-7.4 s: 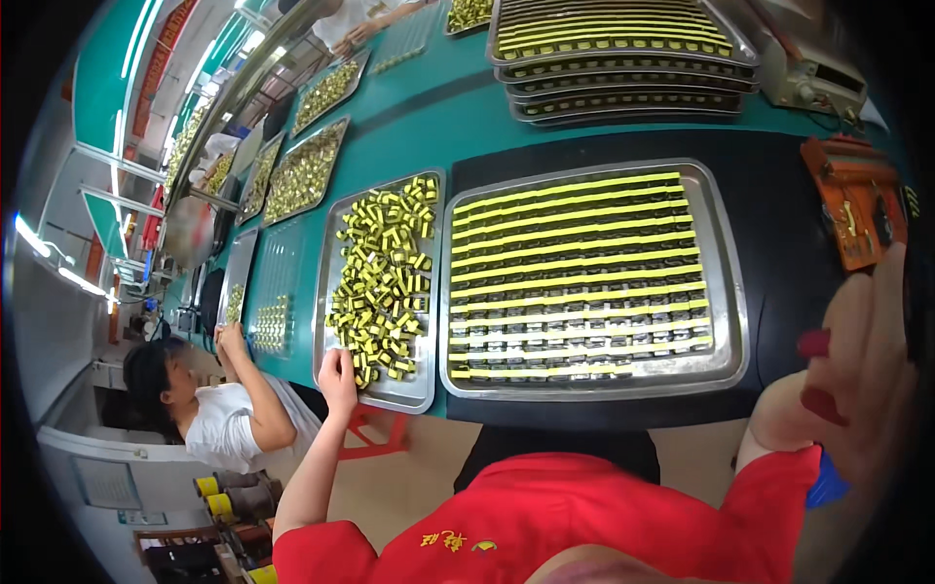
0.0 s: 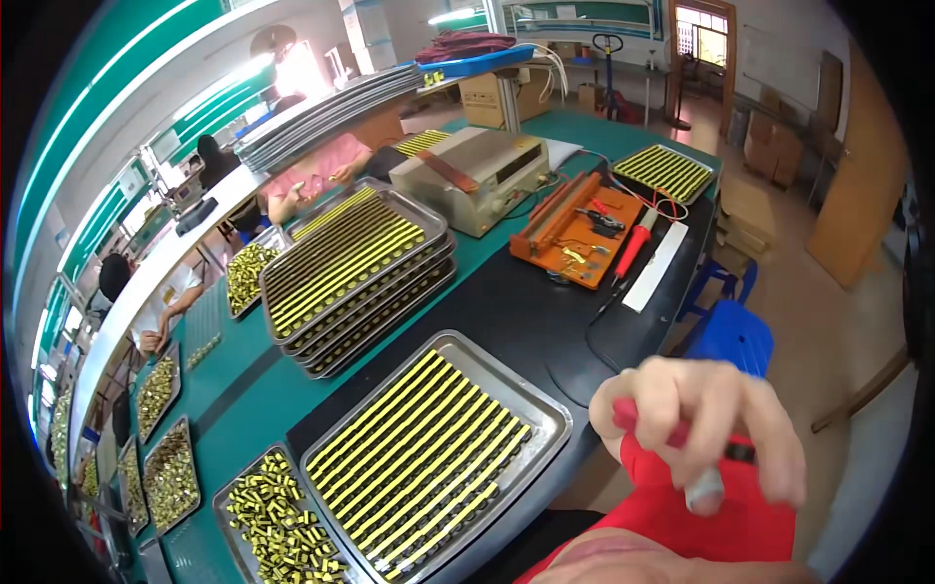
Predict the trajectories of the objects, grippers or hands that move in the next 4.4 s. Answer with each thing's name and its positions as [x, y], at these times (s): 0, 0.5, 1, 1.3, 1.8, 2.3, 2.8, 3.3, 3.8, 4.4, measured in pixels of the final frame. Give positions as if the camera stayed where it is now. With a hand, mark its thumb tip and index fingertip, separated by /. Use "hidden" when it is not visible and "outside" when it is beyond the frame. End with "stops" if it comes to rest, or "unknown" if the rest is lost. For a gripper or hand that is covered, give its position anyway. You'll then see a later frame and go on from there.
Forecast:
red-handled snips: [694, 441] [693, 443] [653, 460] [654, 441] [652, 446] [633, 429] [617, 439] [581, 433] [574, 438] [528, 451]
right hand: [713, 491]/[750, 519] [703, 532]/[718, 553] [651, 514]/[670, 518] [636, 504]/[655, 517] [622, 494]/[639, 516] [586, 462]/[622, 495] [580, 511]/[609, 501] [553, 522]/[575, 516] [548, 531]/[573, 511] [515, 509]/[546, 524]

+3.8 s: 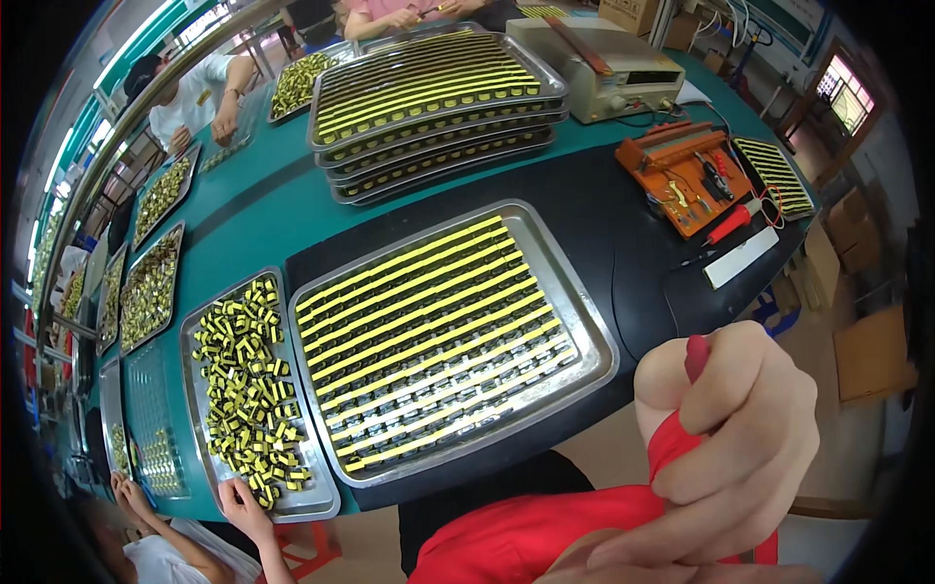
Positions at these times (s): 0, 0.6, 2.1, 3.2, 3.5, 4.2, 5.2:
red-handled snips: [719, 438] [671, 439] [627, 459] [435, 520] [436, 525] [429, 517] [448, 509]
small yellow and black transformer: hidden hidden hidden hidden hidden [231, 492] [410, 518]
left hand: [235, 479]/[242, 488] [236, 476]/[243, 486] [243, 475]/[247, 481] [249, 470]/[251, 478] [246, 468]/[249, 475] [238, 476]/[240, 472] [409, 528]/[394, 525]
right hand: [637, 555]/[670, 533] [632, 526]/[625, 534] [565, 464]/[566, 478] [409, 522]/[392, 514] [408, 521]/[396, 517] [399, 532]/[397, 513] [442, 520]/[421, 501]

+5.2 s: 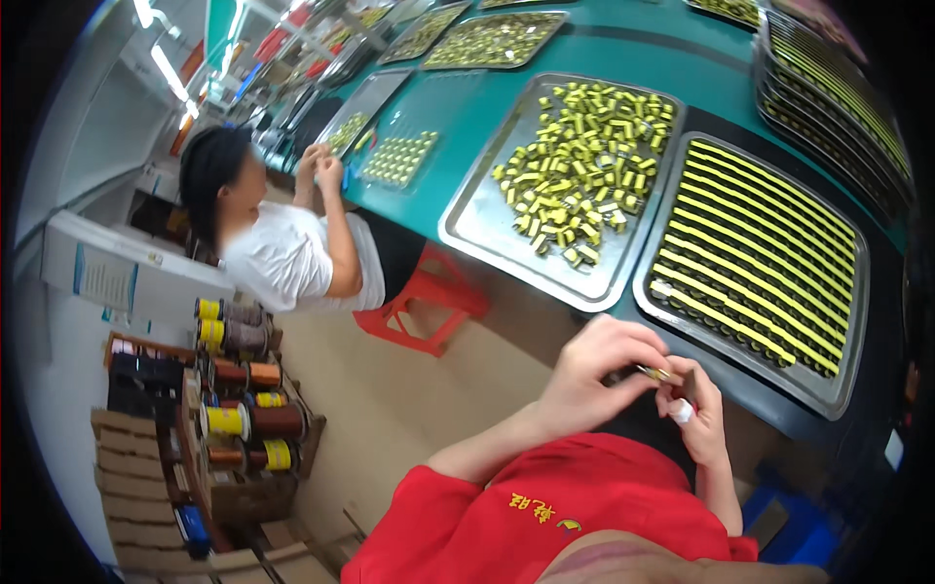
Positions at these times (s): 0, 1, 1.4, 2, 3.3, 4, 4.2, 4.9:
red-handled snips: [678, 397] [725, 381] [717, 395] [721, 405] [669, 422] [698, 414] [713, 420] [806, 393]
dark square plate: hidden hidden [627, 383] [624, 380] hidden [641, 382] [647, 389] [631, 393]
small yellow and black transformer: [653, 374] [679, 400] [676, 382] [679, 391] [644, 405] [676, 389] [691, 401] [795, 366]
left hand: [648, 380]/[656, 364] [663, 397]/[677, 378] [657, 378]/[650, 379] [626, 333]/[656, 342] [648, 372]/[685, 348] [663, 394]/[677, 351] [672, 400]/[684, 358] [657, 401]/[672, 383]
right hand: [664, 401]/[663, 370] [676, 411]/[691, 376] [663, 403]/[681, 371] [669, 411]/[683, 379] [642, 416]/[653, 393] [680, 414]/[689, 383] [704, 420]/[708, 393] [803, 390]/[812, 365]

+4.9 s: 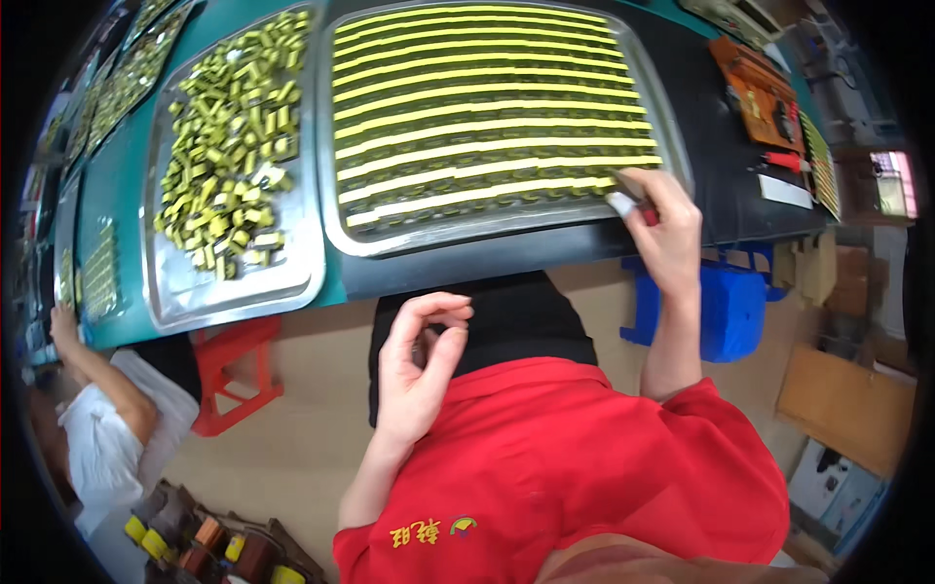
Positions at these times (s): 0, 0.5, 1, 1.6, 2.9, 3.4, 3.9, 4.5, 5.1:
red-handled snips: [637, 201] [663, 203] [638, 245] [523, 276] [487, 350] [492, 351] [523, 300] [660, 199] [679, 208]
dark square plate: [424, 345] [314, 332] [218, 317] [423, 323] [409, 339] [424, 328] [436, 319] [425, 322] [423, 319]
small yellow and black transformer: hidden [261, 251] [231, 272] [494, 325] [440, 334] [453, 341] [484, 306] [633, 185] [637, 184]
left hand: [459, 331]/[461, 300] [271, 266]/[244, 252] [255, 282]/[214, 254] [515, 341]/[480, 298] [315, 333]/[418, 230] [392, 307]/[404, 269] [470, 316]/[447, 255] [451, 310]/[456, 275] [275, 271]/[262, 245]
right hand: [631, 200]/[626, 171] [645, 200]/[642, 182] [608, 240]/[600, 226] [506, 332]/[470, 302] [467, 336]/[449, 313] [474, 351]/[465, 325] [516, 315]/[498, 287] [658, 206]/[651, 173] [667, 204]/[666, 179]

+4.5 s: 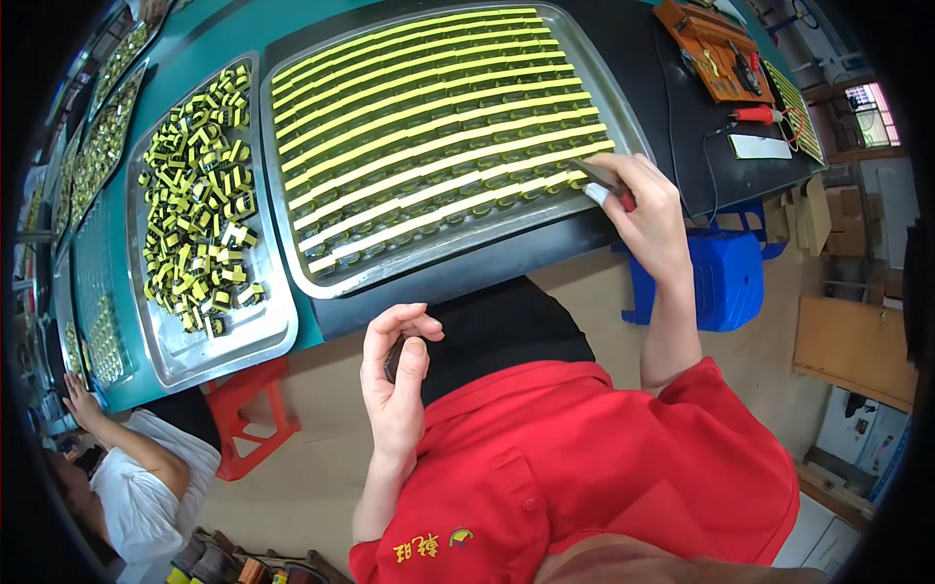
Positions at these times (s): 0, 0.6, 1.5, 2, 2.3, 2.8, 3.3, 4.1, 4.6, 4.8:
red-handled snips: [614, 184] [638, 188] [465, 346] [492, 335] [488, 346] [465, 374] [486, 351] [640, 182] [631, 183] [654, 185]
dark square plate: [397, 358] [394, 356] [388, 352] [405, 357] [402, 362] [403, 363] [409, 359] [408, 351] [359, 370] hidden
small yellow and black transformer: hidden hidden [419, 316] [445, 352] [439, 355] [429, 365] [449, 341] [607, 171] stops
left hand: [419, 341]/[418, 307] [254, 333]/[237, 312] [424, 338]/[396, 312] [318, 323]/[391, 257] [313, 341]/[390, 259] [349, 361]/[410, 273] [423, 346]/[407, 312] [437, 334]/[424, 301] [380, 350]/[379, 321] [253, 350]/[234, 334]
right hand: [614, 192]/[598, 160] [625, 186]/[618, 160] [448, 326]/[425, 294] [478, 354]/[444, 330] [473, 353]/[438, 336] [449, 365]/[427, 344] [478, 347]/[455, 324] [639, 187]/[626, 153] [625, 186]/[620, 158] [636, 182]/[636, 158]

